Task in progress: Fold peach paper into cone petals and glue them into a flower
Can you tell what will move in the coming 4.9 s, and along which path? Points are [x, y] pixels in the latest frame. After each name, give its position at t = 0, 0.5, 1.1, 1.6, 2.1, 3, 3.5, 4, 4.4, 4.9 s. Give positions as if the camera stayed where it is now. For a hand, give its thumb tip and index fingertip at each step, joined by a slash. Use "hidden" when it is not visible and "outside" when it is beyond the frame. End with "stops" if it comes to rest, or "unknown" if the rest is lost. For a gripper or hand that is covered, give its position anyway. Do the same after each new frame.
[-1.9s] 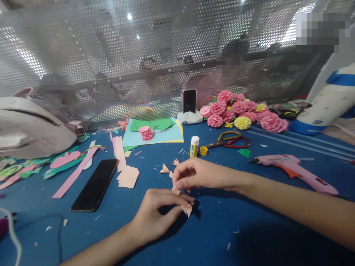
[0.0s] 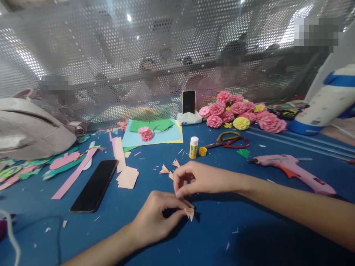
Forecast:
folded peach paper petal: [190, 214] [186, 206] [185, 203] [186, 204] [183, 202] [180, 198] [171, 203] [172, 210] [165, 175] [167, 180]
folded peach paper petal: [179, 196] [178, 190] [178, 190] [178, 191] [175, 188] [176, 185] [180, 199] [185, 209] [177, 175] [173, 187]
left hand: [188, 210]/[196, 219] [185, 202]/[192, 208] [185, 201]/[191, 207] [186, 202]/[192, 210] [184, 199]/[191, 206] [183, 197]/[189, 203] [176, 215]/[179, 223] [175, 217]/[178, 228] [168, 177]/[171, 177] [164, 178]/[170, 177]
right hand: [176, 198]/[179, 196] [175, 190]/[178, 190] [174, 188]/[176, 188] [175, 190]/[178, 191] [175, 184]/[177, 188] [174, 181]/[179, 183] [181, 202]/[177, 198] [186, 215]/[180, 207] [178, 177]/[177, 177] [174, 190]/[177, 187]

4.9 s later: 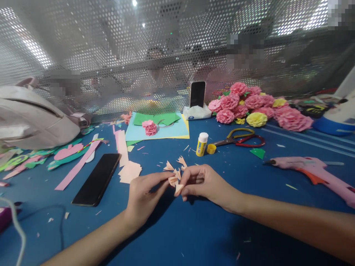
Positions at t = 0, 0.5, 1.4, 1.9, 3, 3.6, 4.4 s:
folded peach paper petal: [179, 189] [177, 189] [177, 182] [178, 176] [175, 178] [176, 175] [177, 175]
left hand: [169, 178]/[175, 177] [169, 180]/[175, 178] [168, 178]/[174, 177] [173, 182]/[179, 181] [172, 180]/[178, 187] [180, 178]/[183, 185] [181, 179]/[184, 183]
right hand: [180, 192]/[183, 188] [178, 191]/[182, 188] [175, 181]/[178, 190] [177, 173]/[184, 185] [173, 175]/[183, 187] [179, 177]/[176, 174] [182, 175]/[180, 178]

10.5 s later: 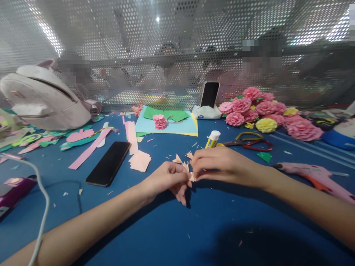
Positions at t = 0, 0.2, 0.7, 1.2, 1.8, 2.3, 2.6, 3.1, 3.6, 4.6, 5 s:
left hand: [194, 177]/[191, 186] [195, 178]/[192, 187] [198, 180]/[191, 189] [195, 180]/[190, 189] [190, 175]/[187, 185] [192, 176]/[194, 184] [191, 176]/[192, 188] [189, 179]/[194, 189] [191, 179]/[196, 189] [191, 173]/[194, 175] [191, 177]/[192, 174]
right hand: [197, 178]/[198, 181] [197, 179]/[197, 182] [199, 177]/[196, 178] [202, 183]/[199, 179] [196, 178]/[208, 183] [199, 176]/[203, 186] [197, 177]/[200, 185] [194, 178]/[198, 185] [194, 180]/[195, 183] [196, 174]/[198, 174] [197, 172]/[198, 174]

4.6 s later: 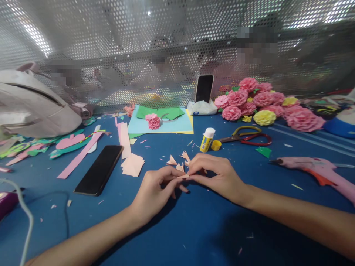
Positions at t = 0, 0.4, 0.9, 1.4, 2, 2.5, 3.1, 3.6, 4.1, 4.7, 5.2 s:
folded peach paper petal: [184, 177] [183, 176] [186, 178] [187, 177] [184, 176] [185, 177] [182, 175] [183, 177] [183, 178] [181, 177] [188, 189]
folded peach paper petal: [186, 177] [186, 176] [188, 178] [187, 176] [184, 176] [185, 177] [182, 175] [183, 177] [183, 178] [181, 177] [188, 189]
left hand: [184, 177]/[188, 179] [184, 181]/[186, 177] [182, 185]/[181, 184] [187, 182]/[186, 198] [193, 179]/[199, 188] [196, 181]/[201, 192] [191, 177]/[198, 185] [194, 179]/[199, 187] [194, 180]/[198, 192] [196, 180]/[197, 190] [197, 187]/[199, 204]
right hand: [189, 177]/[191, 178] [190, 176]/[191, 177] [189, 179]/[189, 181] [188, 172]/[191, 177] [190, 177]/[188, 176] [191, 181]/[190, 180] [184, 173]/[187, 173] [185, 175]/[187, 176] [186, 176]/[186, 176] [188, 187]/[186, 184] [184, 182]/[194, 185]

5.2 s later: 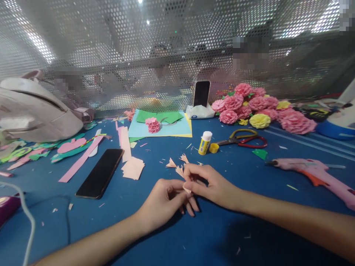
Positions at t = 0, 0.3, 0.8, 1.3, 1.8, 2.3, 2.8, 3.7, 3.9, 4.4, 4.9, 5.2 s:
folded peach paper petal: [187, 190] [187, 192] [186, 192] [186, 188] [184, 183] [184, 184] [184, 185] [182, 180] [183, 179] [180, 178] stops
folded peach paper petal: [187, 190] [187, 192] [186, 192] [186, 188] [184, 183] [184, 184] [184, 185] [182, 180] [183, 179] [180, 178] stops
yellow glue stick: [205, 143] [205, 143] [205, 143] [205, 143] [205, 143] [205, 143] [205, 143] [206, 158] [206, 172] [199, 186] [198, 190] [203, 188]
left hand: [195, 188]/[198, 205] [196, 192]/[198, 208] [195, 195]/[195, 212] [195, 187]/[197, 202] [190, 183]/[196, 196] [191, 183]/[196, 198] [192, 183]/[196, 197] [189, 180]/[195, 190] [191, 180]/[193, 196] [189, 178]/[190, 196] stops
right hand: [183, 183]/[192, 187] [184, 188]/[195, 192] [185, 187]/[195, 194] [188, 184]/[193, 189] [212, 141]/[231, 157] [216, 130]/[229, 153] [216, 131]/[223, 153] [200, 164]/[197, 153] [195, 180]/[199, 173] [189, 190]/[190, 184] [188, 194]/[193, 192] [190, 192]/[191, 188]

